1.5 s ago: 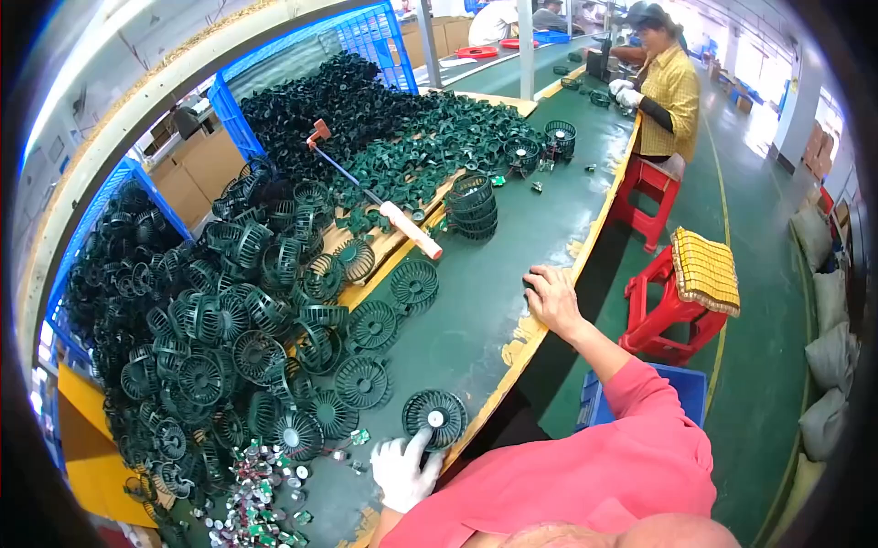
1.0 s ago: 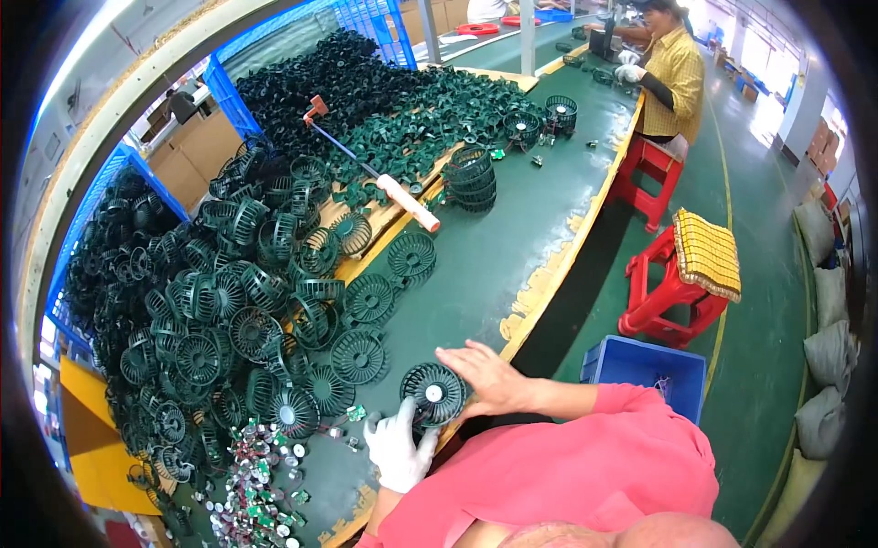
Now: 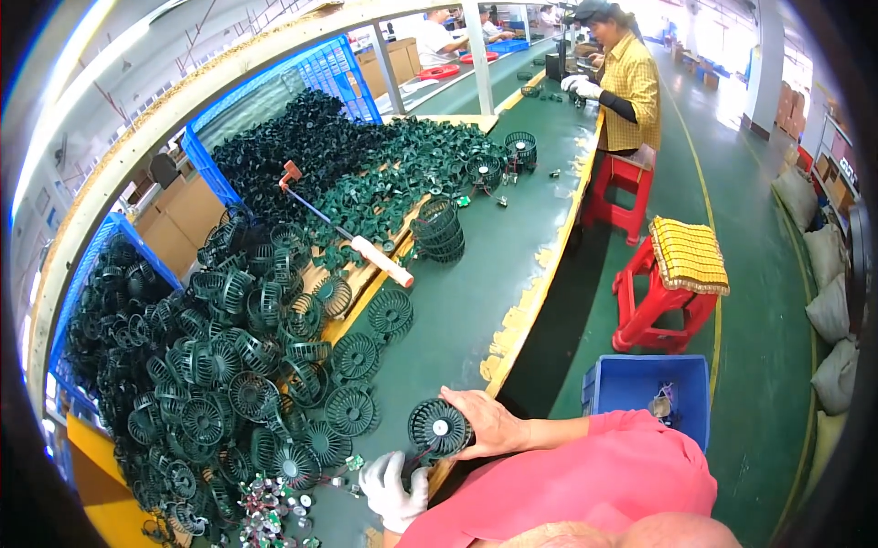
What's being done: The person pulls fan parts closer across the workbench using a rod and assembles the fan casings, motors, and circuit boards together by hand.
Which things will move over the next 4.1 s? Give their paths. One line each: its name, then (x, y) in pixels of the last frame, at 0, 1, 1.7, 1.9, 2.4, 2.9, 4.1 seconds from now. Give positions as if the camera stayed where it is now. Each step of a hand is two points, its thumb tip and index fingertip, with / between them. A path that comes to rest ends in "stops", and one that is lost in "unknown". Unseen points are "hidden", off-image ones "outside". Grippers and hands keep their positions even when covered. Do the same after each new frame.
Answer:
stack of green fan casings with motors: (439, 427) (452, 411) (488, 352) (491, 343) (513, 176) stops
right hand: (452, 458)/(446, 391) (465, 444)/(460, 373) (498, 389)/(501, 313) (501, 377)/(506, 300) (520, 259)/(537, 227) (524, 254)/(535, 236) (397, 351)/(396, 334)

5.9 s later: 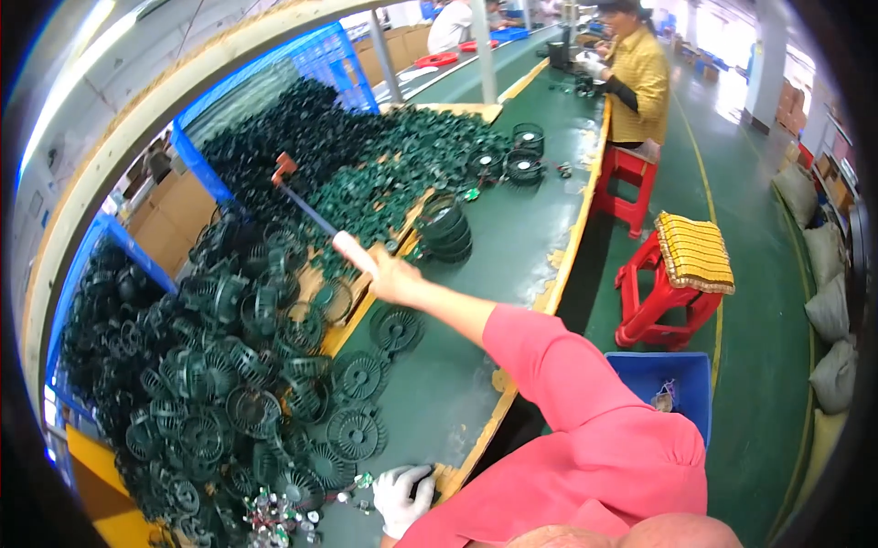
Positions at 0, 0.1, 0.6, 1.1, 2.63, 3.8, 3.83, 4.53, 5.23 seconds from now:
right hand: (365, 284)/(377, 267) (367, 270)/(376, 252) (378, 294)/(385, 271) (377, 294)/(383, 267) (376, 297)/(383, 267) stops

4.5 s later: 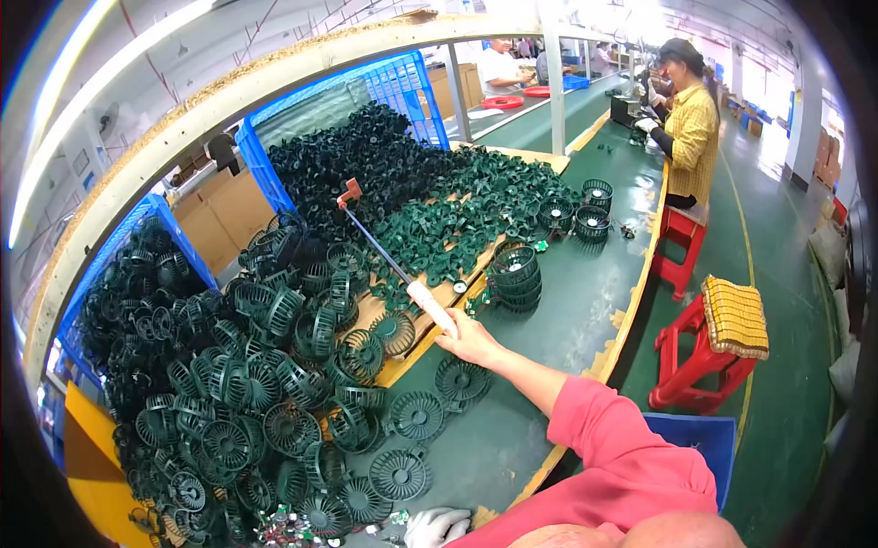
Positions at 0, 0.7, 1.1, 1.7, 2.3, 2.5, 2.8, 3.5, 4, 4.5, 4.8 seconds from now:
rake rod with pink handle: (402, 274) (399, 274) (399, 270) (415, 233) (431, 249) (431, 254) (434, 249) (442, 253) stops
left hand: (465, 529)/(463, 513) (467, 526)/(464, 516) (467, 525)/(465, 517) (464, 532)/(463, 513) (468, 526)/(464, 515) (466, 524)/(463, 515) (467, 523)/(464, 514) (466, 524)/(463, 513) (468, 531)/(465, 516) (468, 519)/(467, 511) (449, 504)/(437, 486)
right hand: (436, 338)/(444, 311) (434, 341)/(446, 312) (437, 333)/(443, 310) (452, 313)/(461, 276) (459, 318)/(466, 285) (463, 322)/(464, 290) (453, 324)/(443, 294) (431, 342)/(428, 308) (388, 263)/(400, 233) (376, 317)/(390, 302) (347, 355)/(355, 342)

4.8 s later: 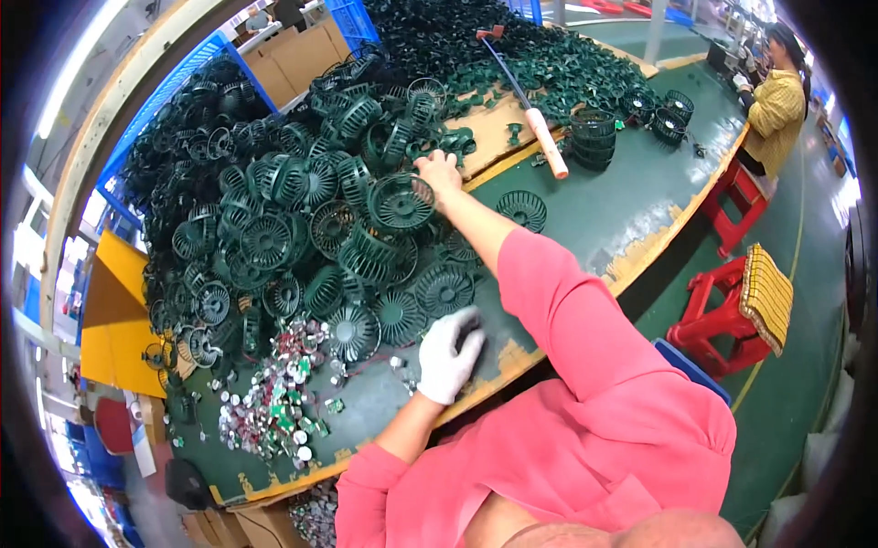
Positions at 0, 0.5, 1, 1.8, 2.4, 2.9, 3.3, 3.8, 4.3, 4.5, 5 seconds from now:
round green fan casing: (444, 290) (444, 290) (444, 290) (459, 294) (493, 314) (470, 358) (474, 359) (478, 365) (469, 364) (469, 364) (475, 369)
silver motor wired to circuit board: hidden hidden hidden hidden hidden hidden (311, 292) (250, 344) (441, 407) (450, 389) (478, 362)
left hand: (479, 337)/(472, 314) (508, 428)/(517, 410) (483, 404)/(478, 395) (393, 370)/(393, 357) (286, 346)/(268, 338) (338, 340)/(332, 331) (321, 302)/(306, 299) (267, 353)/(245, 355) (442, 414)/(413, 376) (469, 406)/(451, 369) (465, 402)/(455, 377)
right hand: (410, 176)/(419, 167) (430, 171)/(439, 157) (485, 175)/(461, 150) (488, 312)/(483, 308) (513, 297)/(507, 290) (464, 333)/(448, 328) (464, 336)/(448, 332) (464, 344)/(446, 342) (468, 423)/(440, 394) (474, 420)/(447, 396) (487, 372)/(471, 359)

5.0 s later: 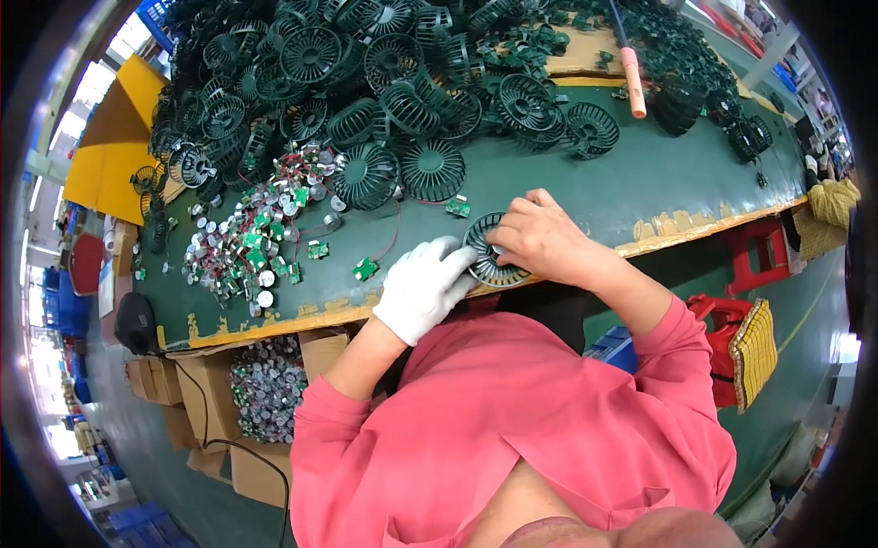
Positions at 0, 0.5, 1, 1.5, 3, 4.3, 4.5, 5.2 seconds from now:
small green plastic motor cover: hidden hidden hidden hidden hidden (575, 218) (569, 215) (491, 256)
left hand: (470, 285)/(471, 251) (460, 280)/(470, 262) (462, 286)/(472, 262) (464, 288)/(472, 261) (439, 273)/(435, 275) (445, 267)/(439, 266) stops
right hand: (505, 261)/(494, 240) (499, 270)/(503, 251) (503, 275)/(492, 247) (501, 274)/(494, 250) (572, 119)/(570, 89) (575, 230)/(575, 204) (561, 229)/(566, 202) (504, 271)/(493, 245)

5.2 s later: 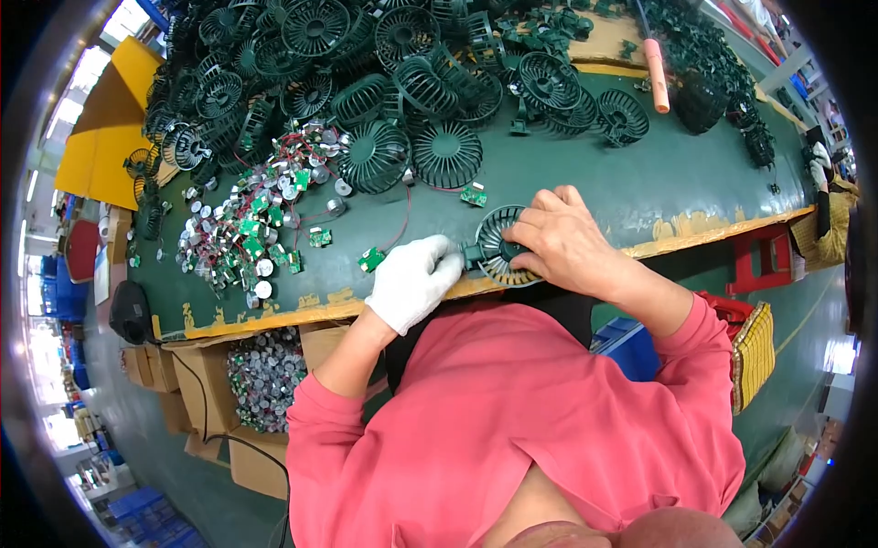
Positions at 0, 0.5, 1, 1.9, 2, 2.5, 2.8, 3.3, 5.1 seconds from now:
round green fan casing: (620, 118) (620, 118) (620, 118) (620, 118) (628, 123) (518, 231) (519, 239) (514, 237) (511, 237)
silver motor wired to circuit board: (409, 177) (409, 177) (409, 177) (399, 167) (393, 172) (356, 203) (455, 279) (522, 236) hidden
left hand: (458, 260)/(446, 261) (472, 258)/(450, 269) (484, 248)/(470, 270) (408, 177)/(395, 155) (399, 176)/(391, 153) (356, 201)/(352, 176) (454, 279)/(442, 230) (486, 278)/(488, 237) (455, 263)/(450, 267)
right hand: (519, 266)/(510, 238) (515, 268)/(504, 239) (513, 265)/(502, 234) (632, 149)/(631, 126) (636, 150)/(636, 137) (501, 288)/(506, 275) (493, 312)/(481, 254) (523, 248)/(518, 227) (512, 262)/(502, 234)

